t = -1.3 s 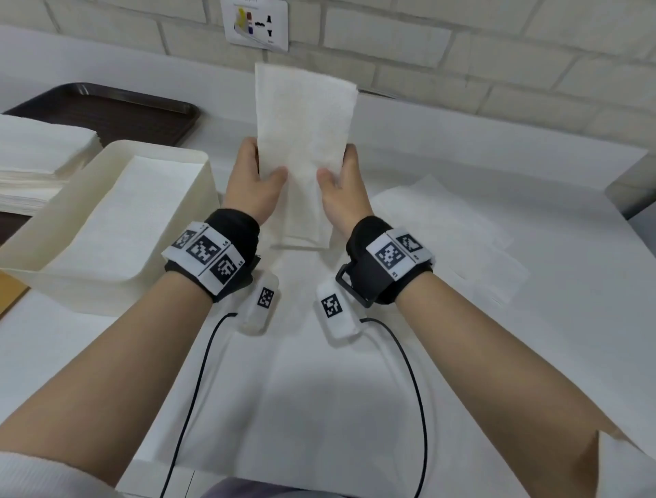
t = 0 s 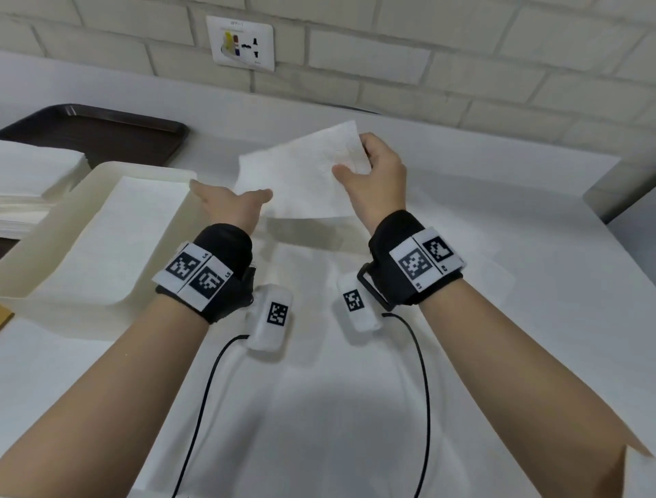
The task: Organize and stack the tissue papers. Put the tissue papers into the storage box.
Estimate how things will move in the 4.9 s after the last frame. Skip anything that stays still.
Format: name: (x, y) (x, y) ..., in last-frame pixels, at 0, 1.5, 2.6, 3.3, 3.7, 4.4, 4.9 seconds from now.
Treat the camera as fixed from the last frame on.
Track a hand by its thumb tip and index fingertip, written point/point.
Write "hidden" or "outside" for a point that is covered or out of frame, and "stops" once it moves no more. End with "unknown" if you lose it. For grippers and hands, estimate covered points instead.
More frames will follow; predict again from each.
stack of white tissues: (302, 177) (283, 180) (278, 181) (258, 193) (183, 186) (110, 238) (115, 226)
left hand: (267, 189)/(210, 189) (285, 199)/(252, 159) (273, 193)/(248, 154) (244, 189)/(235, 173) (172, 191)/(141, 144) (71, 278)/(75, 236) (115, 266)/(135, 248)
right hand: (338, 166)/(338, 150) (294, 196)/(310, 174) (296, 192)/(305, 171) (282, 176)/(289, 162) (220, 153)/(218, 134) (158, 199)/(152, 190) (155, 210)/(148, 210)

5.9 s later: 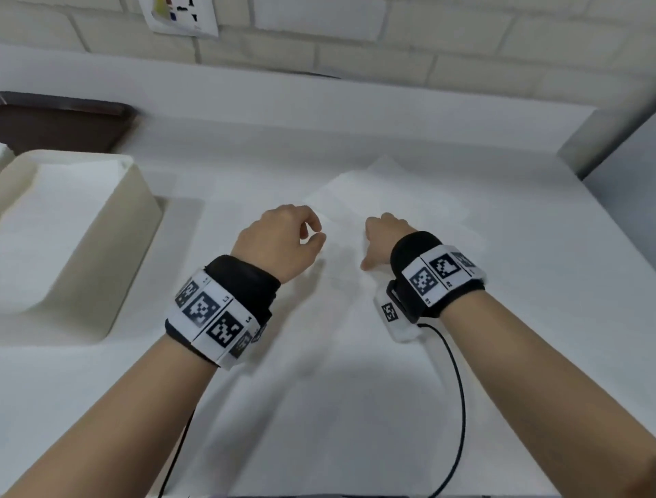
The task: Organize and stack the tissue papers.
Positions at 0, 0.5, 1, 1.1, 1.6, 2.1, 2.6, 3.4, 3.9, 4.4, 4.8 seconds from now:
gathered bunch of white tissues: (359, 205) (365, 227) (374, 211) (373, 200) (340, 194) (298, 197) (317, 174) (275, 200) (273, 210) (279, 211) (273, 209)
white tissue sheet: hidden hidden hidden hidden (406, 204) (384, 185) (394, 153) hidden hidden hidden hidden
white tissue sheet: hidden hidden hidden hidden hidden (387, 258) (387, 258) (364, 236) (364, 241) (370, 240) (361, 245)
left hand: (321, 229)/(319, 228) (353, 259)/(342, 238) (358, 205)/(319, 186) (360, 196)/(330, 190) (319, 177)/(330, 174) (266, 175)/(264, 130) (311, 134)/(337, 132) (228, 167)/(223, 156) (223, 183)/(250, 167) (252, 183)/(257, 161) (250, 183)/(253, 161)
right hand: (366, 262)/(372, 236) (368, 265)/(378, 239) (375, 200)/(371, 199) (383, 191)/(377, 177) (406, 176)/(406, 188) (399, 184)/(407, 147) (402, 132)/(395, 125) (389, 285)/(356, 252) (390, 261)/(366, 252) (376, 260)/(383, 226) (384, 285)/(368, 251)

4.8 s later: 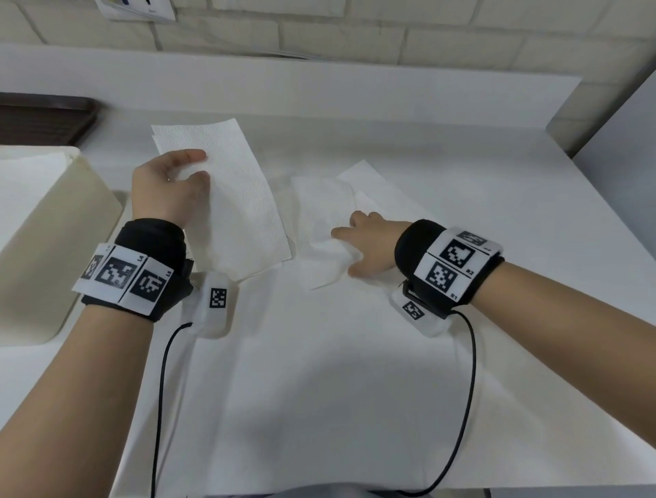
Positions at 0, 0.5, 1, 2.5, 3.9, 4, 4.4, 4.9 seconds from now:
gathered bunch of white tissues: (226, 197) (228, 195) (227, 175) (253, 201) (321, 200) (314, 196) (341, 206) (250, 205)
white tissue sheet: (323, 231) (326, 235) (292, 170) hidden hidden hidden hidden hidden
white tissue sheet: (381, 193) (381, 193) hidden (389, 205) (391, 196) (384, 186) (349, 207) hidden
white tissue sheet: hidden hidden hidden (369, 242) hidden hidden hidden (383, 247)
left hand: (202, 171)/(203, 147) (203, 171)/(207, 145) (213, 156)/(230, 130) (219, 175)/(199, 134) (356, 167)/(369, 170) (354, 180)/(361, 186) (337, 163)/(339, 176) (231, 167)/(212, 148)
right hand: (352, 273)/(337, 239) (350, 248)/(338, 243) (328, 148)/(336, 149) (409, 213)/(418, 195) (366, 96)/(366, 91) (378, 78)/(381, 75) (368, 113)/(373, 89) (413, 267)/(435, 252)

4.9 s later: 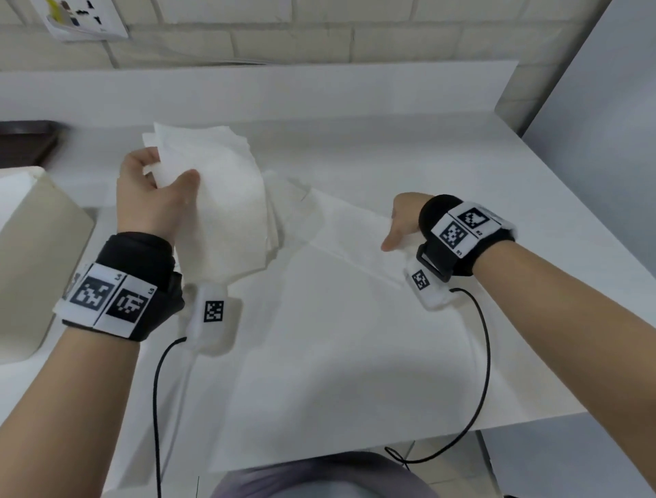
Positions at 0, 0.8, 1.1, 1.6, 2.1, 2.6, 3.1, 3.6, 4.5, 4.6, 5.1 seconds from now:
gathered bunch of white tissues: (217, 203) (170, 192) (180, 181) (137, 250) (134, 267) (139, 217) (155, 178) (138, 148) (195, 162) (195, 154) (206, 138)
white tissue sheet: (354, 234) (290, 147) (218, 179) hidden hidden hidden hidden hidden hidden hidden hidden
white tissue sheet: (292, 211) hidden hidden (250, 201) (247, 205) (227, 169) (201, 121) (151, 126) hidden hidden hidden
left hand: (194, 168)/(174, 152) (139, 186)/(160, 145) (129, 130)/(189, 149) (117, 223)/(123, 223) (100, 254)/(115, 240) (100, 204)/(104, 171) (118, 164)/(110, 144) (108, 134)/(117, 124) (198, 175)/(162, 123) (192, 171)/(162, 114) (200, 160)/(174, 125)
right hand: (381, 248)/(400, 231) (301, 93)/(291, 83) (199, 116)/(205, 102) (251, 183)/(270, 168) (256, 198)/(270, 181) (233, 127)/(213, 116) (172, 97)/(172, 93) (162, 50)/(149, 55) (197, 170)/(212, 138) (206, 152)/(212, 130) (221, 148)/(222, 135)

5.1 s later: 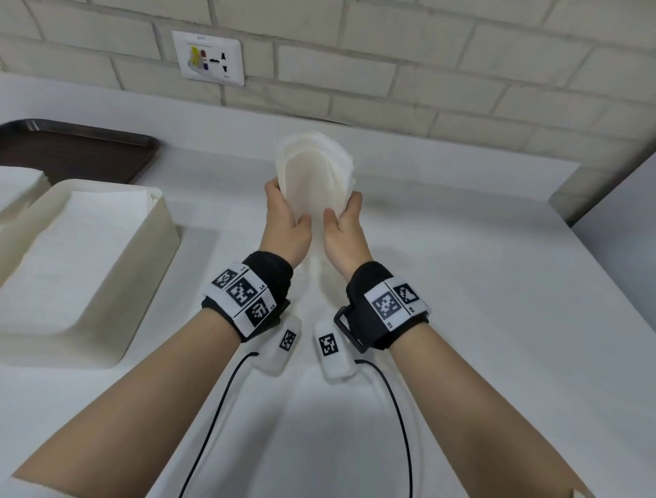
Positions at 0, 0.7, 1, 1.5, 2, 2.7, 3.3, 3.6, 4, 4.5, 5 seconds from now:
gathered bunch of white tissues: (315, 195) (326, 191) (322, 203) (319, 200) (304, 230) (335, 178) (327, 204) (333, 201) (326, 203) (310, 210) (239, 243)
left hand: (304, 212)/(288, 178) (307, 197)/(292, 168) (305, 206)/(298, 175) (283, 187)/(247, 132) (285, 237)/(272, 208) (317, 218)/(302, 178) (318, 224)/(304, 187) (310, 211)/(312, 190) (306, 220)/(304, 187) (293, 217)/(288, 196) (232, 259)/(215, 224)
right hand: (326, 206)/(331, 196) (337, 200)/(352, 179) (340, 200)/(347, 188) (350, 204)/(346, 191) (354, 235)/(335, 221) (344, 208)/(351, 190) (356, 185)/(358, 138) (339, 208)/(355, 184) (342, 217)/(350, 197) (330, 204)/(339, 188) (257, 180)/(245, 164)

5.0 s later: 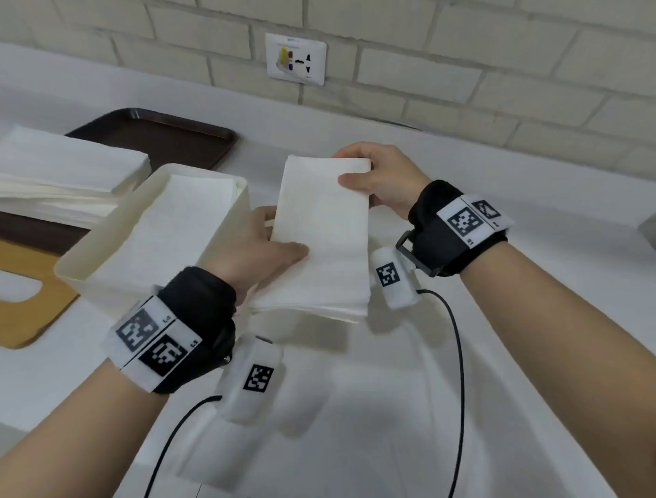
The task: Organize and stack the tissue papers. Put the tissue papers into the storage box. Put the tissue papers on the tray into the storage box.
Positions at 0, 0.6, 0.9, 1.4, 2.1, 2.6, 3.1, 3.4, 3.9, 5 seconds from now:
gathered bunch of white tissues: (320, 236) (170, 221) (176, 229) (173, 232) (225, 242) (270, 233) (276, 233) (275, 233) (232, 214) (232, 214)
cream plastic storage box: (159, 241) (159, 241) (159, 241) (159, 241) (229, 254) (272, 240) (275, 243) (276, 244) (272, 231) (272, 231)
left hand: (315, 251)/(299, 215) (130, 258)/(148, 225) (147, 256)/(149, 235) (204, 273)/(201, 245) (210, 257)/(221, 262) (239, 273)/(258, 242) (256, 274)/(286, 241) (254, 275)/(268, 246) (210, 225)/(216, 224) (49, 177)/outside
right hand: (343, 178)/(334, 161) (215, 162)/(199, 168) (220, 189)/(209, 195) (191, 217)/(170, 209) (250, 226)/(275, 236) (279, 298)/(322, 269) (295, 280)/(310, 259) (295, 279)/(291, 251) (243, 241)/(267, 243) (91, 167)/(111, 173)

